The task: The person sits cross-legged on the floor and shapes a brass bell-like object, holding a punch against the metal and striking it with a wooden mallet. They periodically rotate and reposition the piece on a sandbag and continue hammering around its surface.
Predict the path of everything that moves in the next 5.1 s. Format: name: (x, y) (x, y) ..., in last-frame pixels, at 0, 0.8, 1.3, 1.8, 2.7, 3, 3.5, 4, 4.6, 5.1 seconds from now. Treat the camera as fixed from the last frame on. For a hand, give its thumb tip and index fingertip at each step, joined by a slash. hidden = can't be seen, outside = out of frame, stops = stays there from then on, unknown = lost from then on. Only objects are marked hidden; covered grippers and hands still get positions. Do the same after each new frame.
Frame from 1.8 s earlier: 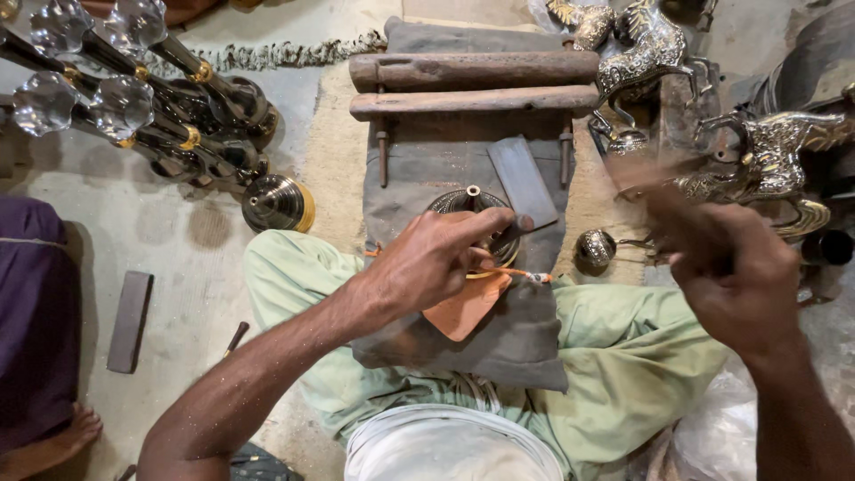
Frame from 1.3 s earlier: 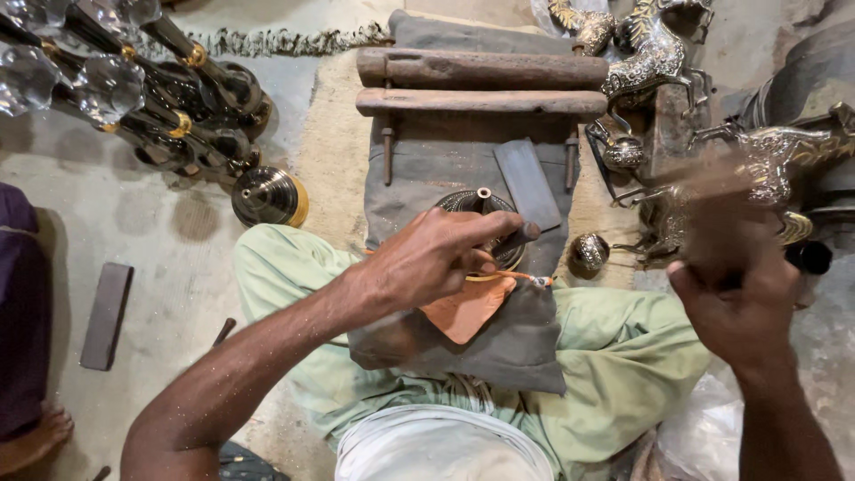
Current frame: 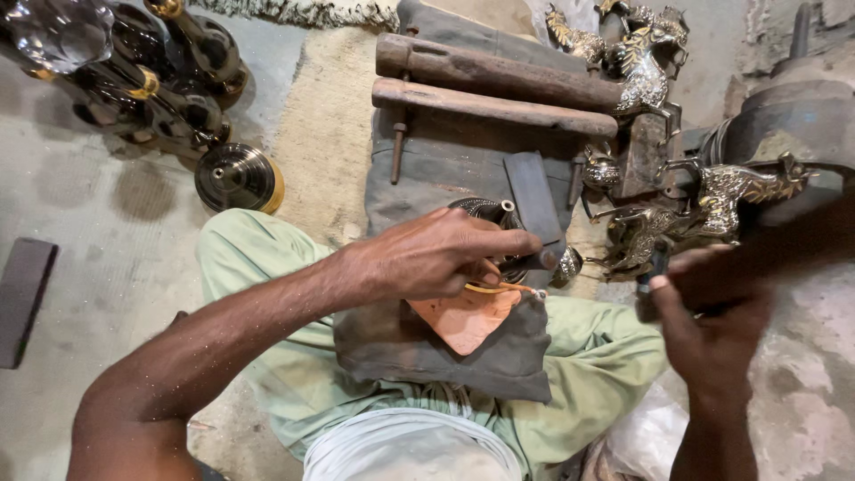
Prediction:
wooden mallet stick: (761, 257) (699, 242) (733, 249) (750, 243) (629, 246) (670, 247) (602, 261) (556, 268) (581, 298) (608, 289)
dark metal punch: (533, 262) (520, 259) (510, 259) (502, 255) (491, 250) (488, 248) (461, 205) (521, 164) (537, 177) (543, 187)
engraved brass bell-shaped piece: (486, 238) (486, 238) (486, 238) (486, 238) (486, 238) (486, 238) (486, 238) (485, 244) (486, 248) (500, 249)
left hand: (498, 300)/(538, 247) (489, 295)/(521, 249) (474, 288)/(514, 246) (460, 279)/(508, 244) (442, 264)/(497, 237) (439, 260)/(494, 230) (439, 230)/(472, 202) (526, 212)/(507, 190) (538, 217)/(515, 195) (544, 224)/(537, 196)
right hand: (662, 279)/(701, 257) (656, 279)/(677, 253) (641, 279)/(670, 249) (647, 269)/(667, 248) (638, 251)/(675, 224) (655, 252)/(675, 232) (639, 293)/(644, 254) (525, 342)/(540, 293) (557, 373)/(561, 310) (564, 345)/(572, 291)

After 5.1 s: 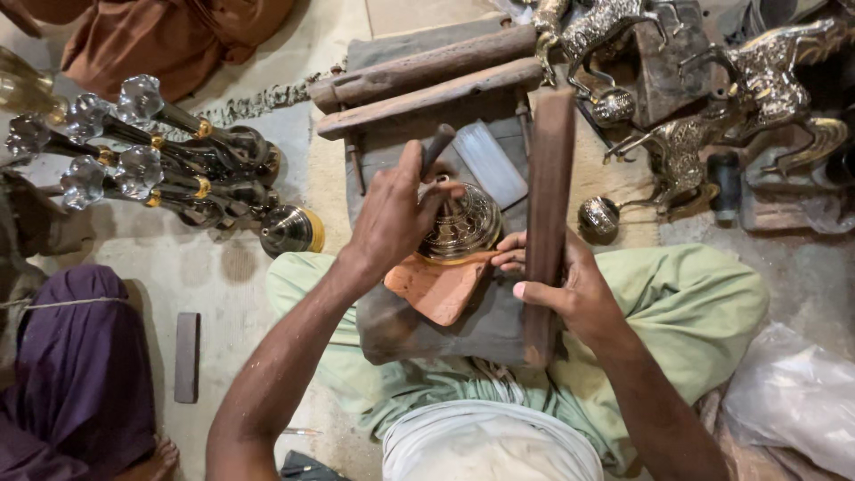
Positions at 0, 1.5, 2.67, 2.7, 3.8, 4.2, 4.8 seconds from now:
wooden mallet stick: (548, 224) (606, 165) (593, 174) (614, 159) (570, 200) (691, 137) (567, 206)
dark metal punch: (433, 152) (487, 200) (468, 207) (467, 206) (453, 217) (447, 218) (434, 223)
left hand: (451, 184)/(430, 163) (447, 236)/(483, 185) (432, 238)/(473, 189) (432, 238)/(472, 190) (419, 251)/(455, 204) (412, 247)/(448, 206) (406, 241)/(437, 204)
right hand: (517, 291)/(514, 237) (651, 225)/(651, 186) (652, 227)/(649, 169) (649, 224)/(649, 163) (618, 233)/(629, 176) (614, 231)/(638, 174) (606, 237)/(633, 186)

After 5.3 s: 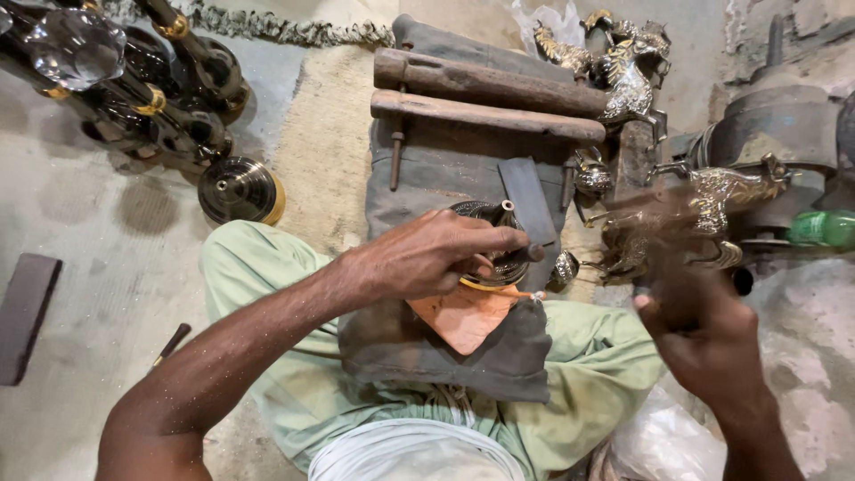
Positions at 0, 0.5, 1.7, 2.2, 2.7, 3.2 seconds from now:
wooden mallet stick: (672, 254) (725, 252) (637, 244) (604, 251) (737, 230) (587, 235)
dark metal punch: (521, 255) (511, 251) (490, 240) (480, 233) (479, 230) (463, 147)
left hand: (469, 266)/(526, 239) (477, 273)/(517, 235) (463, 265)/(503, 223) (453, 264)/(492, 221) (437, 246)/(485, 216) (461, 184)/(471, 152)
right hand: (648, 304)/(669, 290) (640, 301)/(661, 285) (648, 292)/(673, 270) (654, 296)/(672, 253) (645, 283)/(659, 260) (559, 308)/(566, 271)

